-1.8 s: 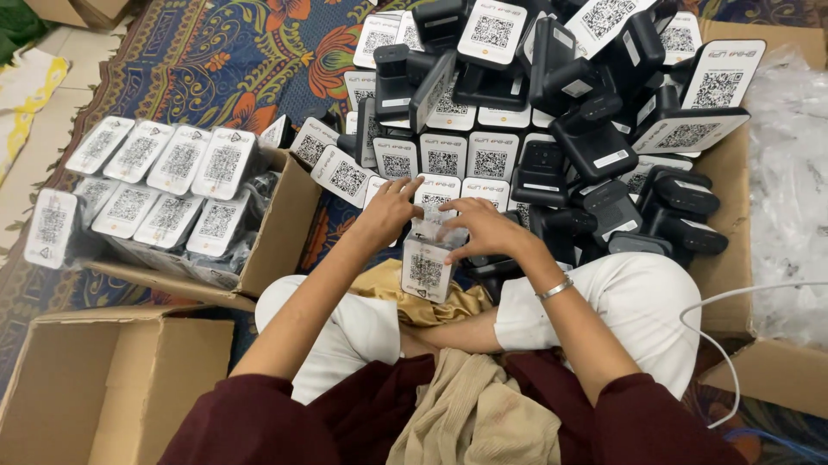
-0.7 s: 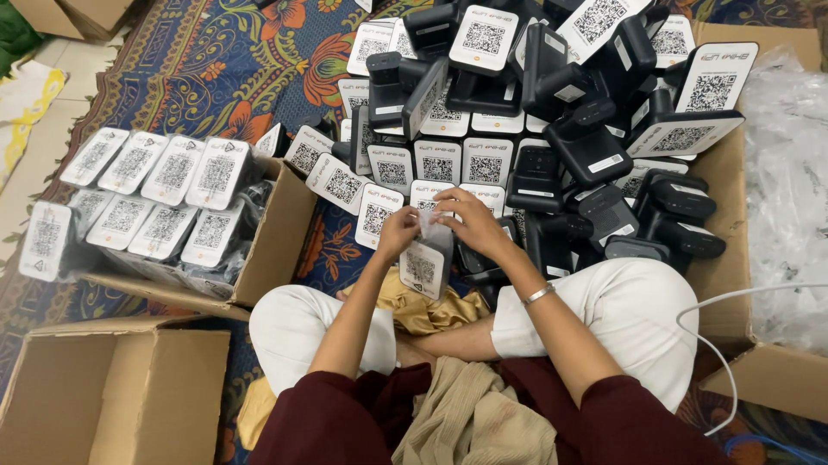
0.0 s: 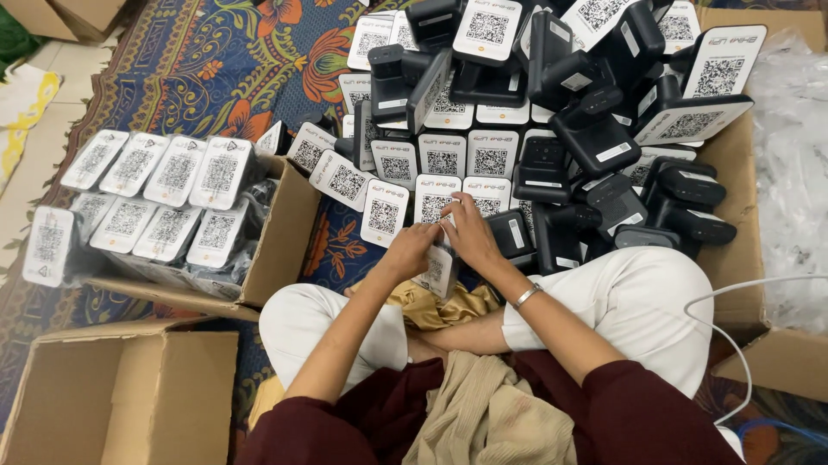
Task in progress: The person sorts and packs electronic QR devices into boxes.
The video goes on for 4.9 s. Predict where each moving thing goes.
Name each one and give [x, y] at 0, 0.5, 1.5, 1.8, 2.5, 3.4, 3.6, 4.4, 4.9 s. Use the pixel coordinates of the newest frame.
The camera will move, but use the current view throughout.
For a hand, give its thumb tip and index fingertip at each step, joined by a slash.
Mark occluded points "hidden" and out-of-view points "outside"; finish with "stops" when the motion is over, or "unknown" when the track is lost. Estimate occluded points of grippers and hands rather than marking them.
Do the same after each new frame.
QR device wrapped in clear plastic: [435, 270] [438, 263] [74, 279] [76, 272] [93, 273] stops
clear plastic bag: hidden hidden hidden hidden hidden hidden hidden [533, 231] [409, 237]
left hand: [422, 255]/[435, 239] [426, 246]/[407, 215] [105, 307]/[33, 301] [103, 303]/[43, 289] [195, 236]/[145, 213] [758, 286]/[770, 256] [760, 303]/[773, 265] [496, 237]/[489, 229] [371, 247]/[384, 234]
right hand: [443, 221]/[450, 211] [447, 252]/[459, 232] [110, 274]/[139, 246] [134, 281]/[136, 251] [259, 262]/[221, 230] [810, 336]/outside outside/[813, 258] [571, 205]/[570, 200] [466, 240]/[460, 231]

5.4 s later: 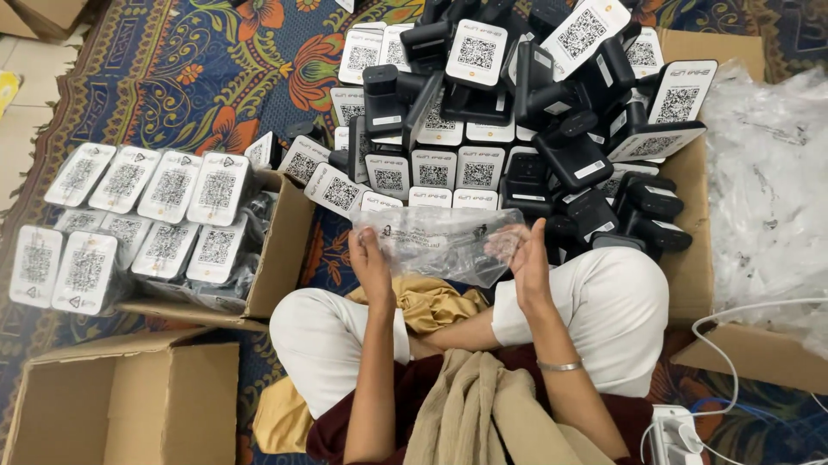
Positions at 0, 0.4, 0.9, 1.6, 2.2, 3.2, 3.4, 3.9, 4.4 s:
black QR device with white face: [487, 250] [487, 250] [487, 250] [487, 250] [487, 250] [487, 250] [487, 250] [487, 250] [456, 242]
clear plastic bag: [440, 244] [460, 238] [486, 233] [508, 221] [521, 212] [464, 233] [438, 265] [440, 261] [391, 245]
left hand: [365, 230]/[375, 232] [400, 216]/[398, 216] [414, 210]/[420, 217] [413, 184]/[416, 186] [469, 224]/[458, 225] [414, 222]/[385, 200] [491, 248]/[462, 212] [453, 243]/[448, 227] [366, 244]/[377, 226]
right hand: [536, 225]/[500, 231] [508, 234]/[495, 209] [545, 228]/[523, 207] [585, 225]/[574, 192] [590, 223]/[581, 190] [557, 237]/[537, 196] [522, 239]/[497, 199] [514, 230]/[484, 201] [439, 257]/[459, 235]

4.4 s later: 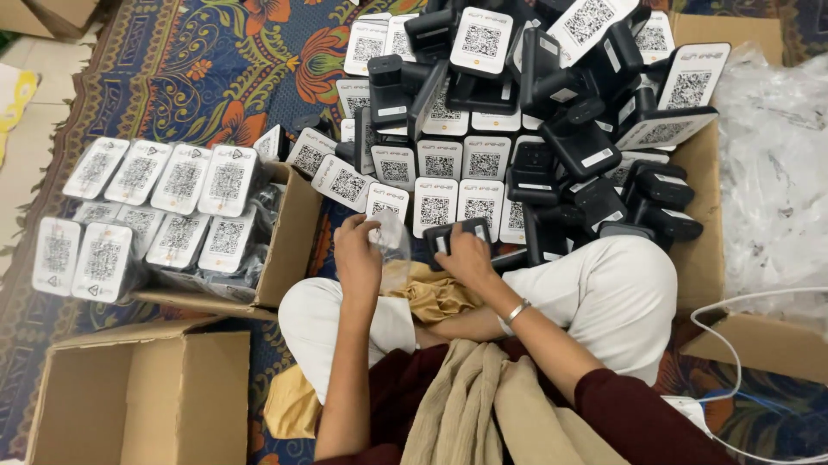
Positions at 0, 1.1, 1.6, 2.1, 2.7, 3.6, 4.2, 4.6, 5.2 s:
black QR device with white face: [457, 238] [429, 261] [511, 248] [467, 249] [441, 250] [433, 273] [435, 264] [443, 261] [442, 262]
clear plastic bag: [389, 243] [388, 231] [432, 245] [425, 238] [433, 234] [434, 234] [437, 249] [443, 252] [443, 257]
left hand: [365, 243]/[375, 224] [357, 230]/[363, 197] [418, 221]/[418, 202] [441, 259]/[455, 213] [449, 257]/[435, 220] [391, 180]/[385, 154] [433, 223]/[420, 209] [426, 220]/[424, 206] [446, 240]/[436, 219]
right hand: [440, 253]/[460, 231] [445, 283]/[448, 261] [560, 222]/[535, 219] [498, 248]/[493, 241] [457, 261]/[467, 259] [491, 187]/[496, 179] [457, 230]/[454, 225] [450, 228]/[453, 224] [447, 245]/[450, 228]

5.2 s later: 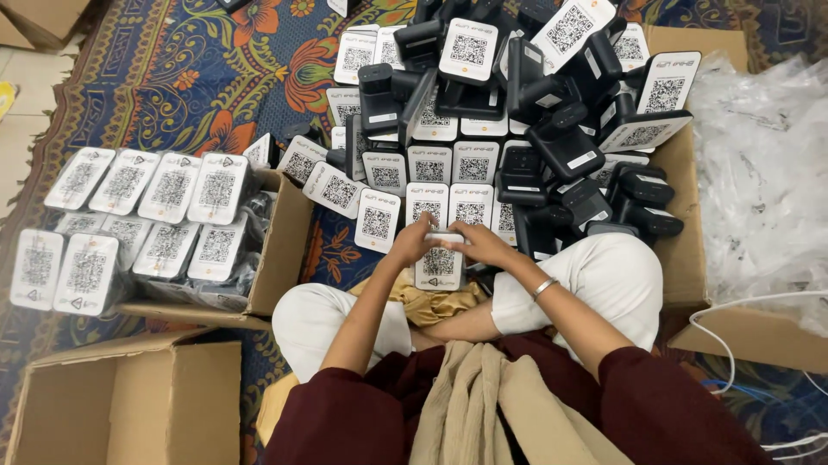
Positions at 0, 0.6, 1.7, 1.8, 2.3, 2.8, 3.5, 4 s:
black QR device with white face: [440, 262] [281, 247] [135, 288] [128, 289] [149, 256] stops
clear plastic bag: [440, 258] [281, 253] [137, 290] [129, 291] [150, 258] stops
clear plastic bag: hidden hidden hidden hidden hidden hidden [589, 227] [456, 225]
left hand: [442, 243]/[432, 222] [262, 278]/[248, 270] [170, 306]/[128, 331] [171, 298]/[125, 322] [446, 159]/[438, 137] [723, 235]/[748, 211] [568, 218]/[558, 194] [379, 210]/[380, 215]
right hand: [444, 246]/[446, 230] [329, 211]/[329, 221] [213, 275]/[169, 256] [219, 263]/[177, 249] [474, 171]/[455, 142] [776, 254]/[790, 227] [622, 194]/[637, 165] [550, 196]/[551, 181]

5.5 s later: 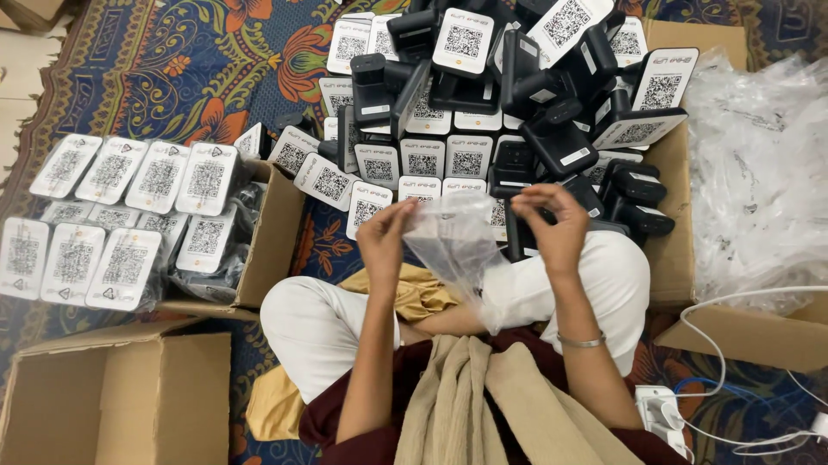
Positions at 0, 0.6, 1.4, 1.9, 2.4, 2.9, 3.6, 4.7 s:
black QR device with white face: [367, 211] [367, 211] [367, 211] [367, 211] [367, 211] [368, 220] [472, 212] [429, 248]
clear plastic bag: [459, 252] [423, 209] [477, 233] [462, 219] [448, 227] [330, 219] [366, 229] [377, 243]
left hand: [407, 208]/[410, 198] [342, 207]/[348, 200] [426, 196]/[424, 198] [415, 183]/[392, 171] [428, 231]/[430, 214] [290, 241]/[298, 235] [348, 233]/[350, 205] [407, 246]/[420, 197]
right hand: [515, 204]/[525, 193] [486, 217]/[479, 219] [562, 208]/[540, 200] [550, 226]/[513, 185] [491, 229]/[458, 207] [387, 235]/[386, 228] [525, 211]/[504, 205] [452, 252]/[454, 223]

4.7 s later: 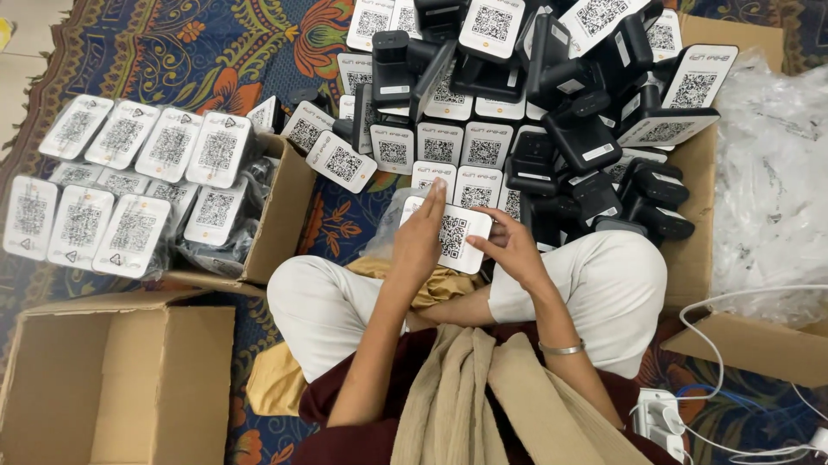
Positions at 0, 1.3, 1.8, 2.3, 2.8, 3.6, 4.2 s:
black QR device with white face: [446, 234] [391, 233] [396, 236] [402, 244] [411, 244] [409, 205] [264, 266]
clear plastic bag: [392, 226] [390, 212] [398, 208] [404, 227] [409, 235] [406, 212] [249, 283]
left hand: [422, 231]/[440, 181] [363, 194]/[382, 186] [336, 190]/[335, 169] [400, 205]/[392, 196] [408, 197]/[402, 187] [373, 188]/[374, 195] [232, 227]/[227, 227]
right hand: [469, 240]/[471, 210] [423, 220]/[401, 201] [440, 172]/[454, 146] [423, 204]/[417, 201] [417, 214]/[415, 209] [426, 215]/[447, 182] [251, 255]/[251, 234]

